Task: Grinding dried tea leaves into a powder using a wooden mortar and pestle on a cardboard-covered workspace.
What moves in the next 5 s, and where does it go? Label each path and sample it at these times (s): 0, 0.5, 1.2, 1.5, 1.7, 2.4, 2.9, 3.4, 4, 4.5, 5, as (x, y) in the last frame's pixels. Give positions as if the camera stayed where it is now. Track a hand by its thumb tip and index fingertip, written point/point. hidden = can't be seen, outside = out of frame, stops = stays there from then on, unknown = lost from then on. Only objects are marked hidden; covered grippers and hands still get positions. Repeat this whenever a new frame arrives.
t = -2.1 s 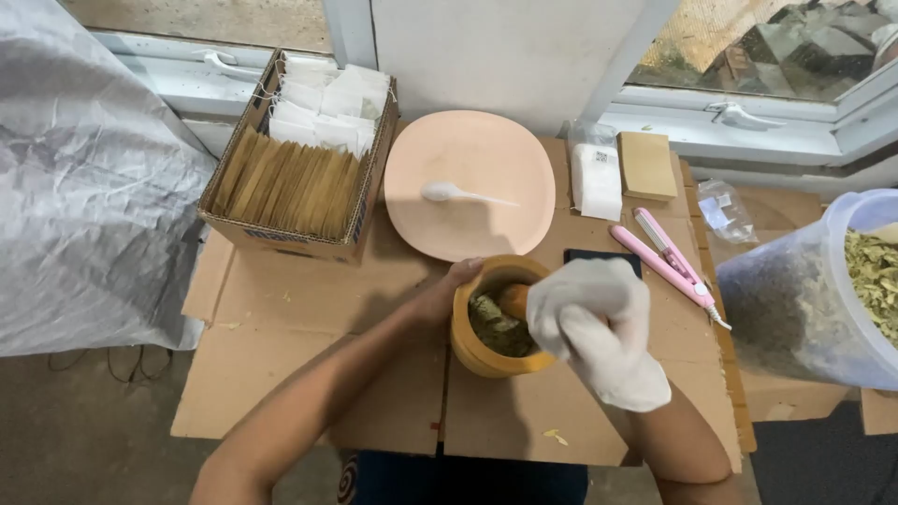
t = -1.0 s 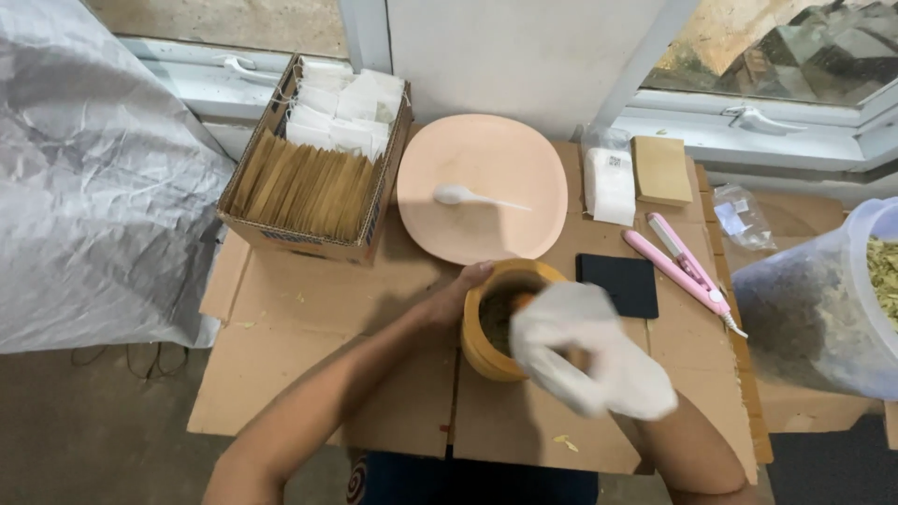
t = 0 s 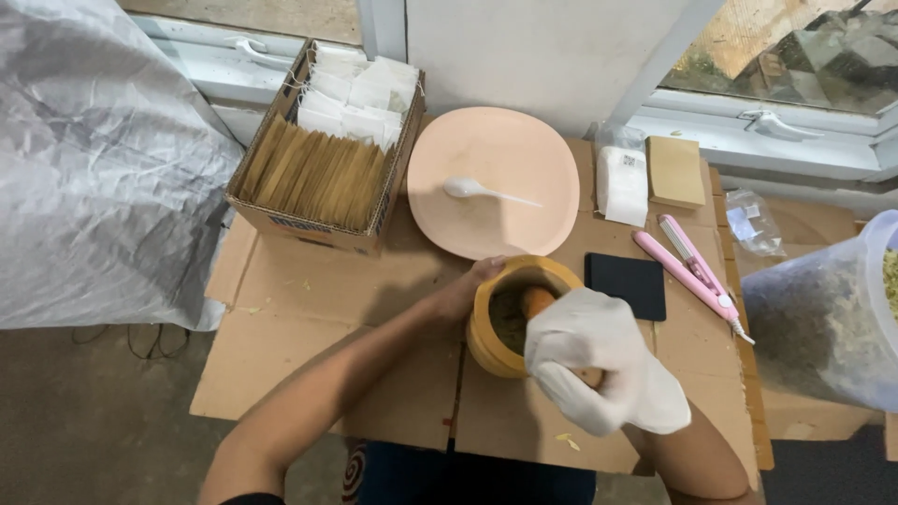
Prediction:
wooden pestle: (553, 323) (571, 328) (578, 333) (580, 306) (602, 310) (588, 294) (561, 306) (559, 316) (563, 311) (563, 315) (556, 308)
left hand: (507, 256)/(544, 273) (505, 254)/(554, 274) (492, 253)/(540, 263) (505, 255)/(559, 266) (498, 246)/(554, 257) (500, 254)/(550, 273) (500, 248)/(549, 263) (500, 246)/(553, 253) (494, 251)/(550, 258) (499, 252)/(550, 264) (496, 255)/(540, 262)
right hand: (533, 359)/(545, 391) (526, 311)/(550, 360) (529, 318)/(541, 354) (543, 289)/(550, 338) (574, 298)/(567, 344) (546, 263)/(560, 334) (577, 237)/(580, 304) (576, 256)/(569, 321) (597, 265)/(603, 318) (595, 274)/(588, 333) (569, 251)/(563, 308)

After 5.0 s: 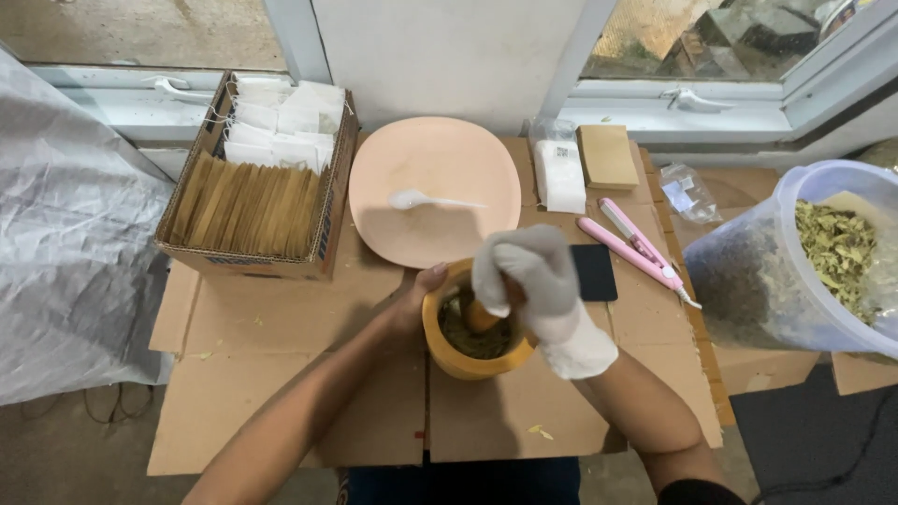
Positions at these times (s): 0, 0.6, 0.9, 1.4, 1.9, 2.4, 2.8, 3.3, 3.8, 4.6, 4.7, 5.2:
wooden pestle: (488, 309) (490, 310) (487, 310) (478, 310) (482, 314) (479, 315) (477, 315) (477, 324) (477, 325) (489, 302) (504, 322) (506, 306)
right hand: (491, 251)/(497, 307) (514, 266)/(510, 320) (524, 272)/(526, 328) (487, 255)/(487, 317) (513, 271)/(508, 331) (498, 241)/(499, 313) (513, 268)/(510, 331) (499, 266)/(497, 331) (502, 295)/(494, 349) (494, 331)/(496, 374) (498, 326)/(500, 371) (501, 306)/(511, 355)

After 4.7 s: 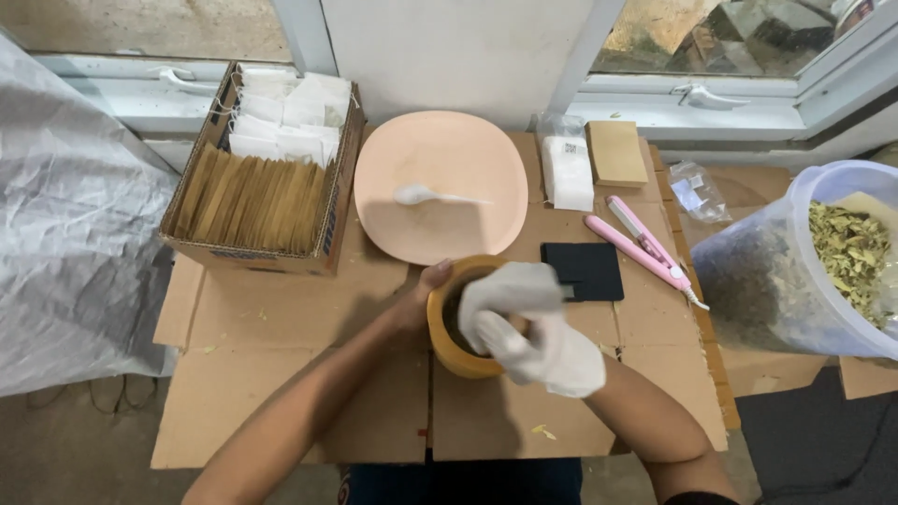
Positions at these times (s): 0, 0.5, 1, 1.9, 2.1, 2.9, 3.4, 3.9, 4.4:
wooden pestle: (511, 323) (513, 306) (493, 320) (485, 319) (495, 329) (502, 320) (479, 306) (468, 313) (484, 308)
left hand: (442, 255)/(495, 256) (450, 258)/(503, 260) (451, 259)/(502, 257) (450, 259)/(507, 266) (456, 258)/(510, 267) (451, 263)/(500, 267) (450, 263)/(504, 266) (444, 258)/(501, 261) (453, 260)/(510, 264)
right hand: (505, 326)/(506, 371) (508, 306)/(517, 356) (498, 231)/(504, 296) (508, 236)/(503, 299) (488, 270)/(498, 305) (487, 334)/(503, 363) (490, 282)/(514, 329) (479, 279)/(494, 331) (513, 275)/(523, 343)

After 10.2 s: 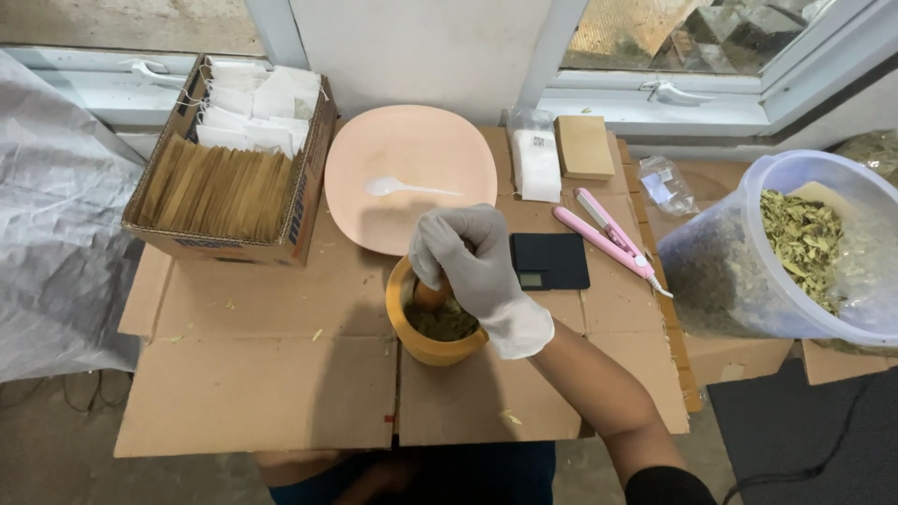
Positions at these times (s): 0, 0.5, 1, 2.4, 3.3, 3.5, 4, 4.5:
wooden pestle: (435, 285) (434, 288) (442, 287) (447, 296) (469, 283) (481, 288) (482, 292) (446, 298)
right hand: (422, 212)/(430, 283) (423, 211)/(435, 280) (438, 215)/(451, 288) (445, 232)/(466, 305) (440, 243)/(467, 313) (438, 253)/(470, 325) (437, 261)/(462, 331) (433, 238)/(462, 311)

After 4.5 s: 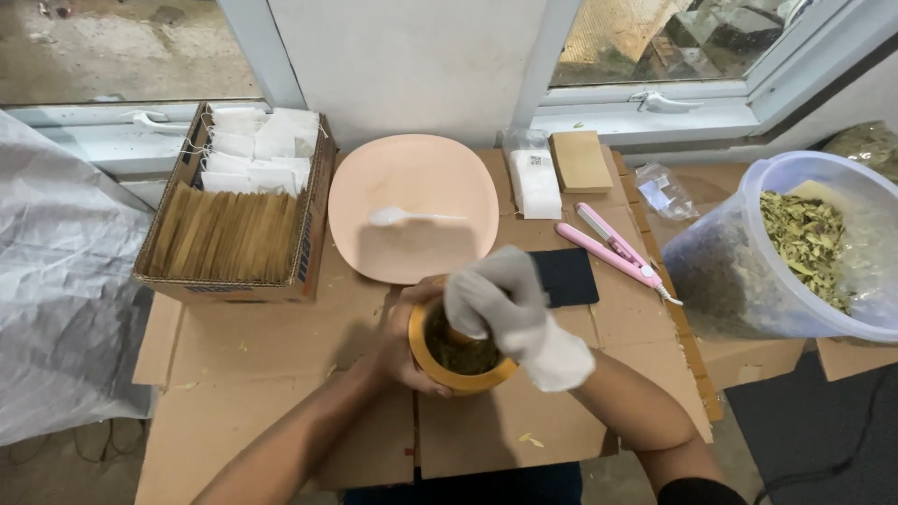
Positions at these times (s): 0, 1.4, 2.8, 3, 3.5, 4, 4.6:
wooden pestle: (466, 327) (474, 312) (456, 334) (451, 333) (451, 318) (467, 306) (463, 319)
left hand: (450, 394)/(439, 290) (457, 397)/(448, 285) (454, 397)/(445, 284) (456, 395)/(444, 280) (455, 395)/(446, 281) (403, 359)/(426, 268) (405, 286)/(462, 274)
right hand: (449, 270)/(482, 339) (493, 231)/(503, 292) (468, 283)/(494, 357) (465, 285)/(484, 362) (466, 273)/(481, 332) (493, 262)/(505, 325) (471, 289)/(483, 351)

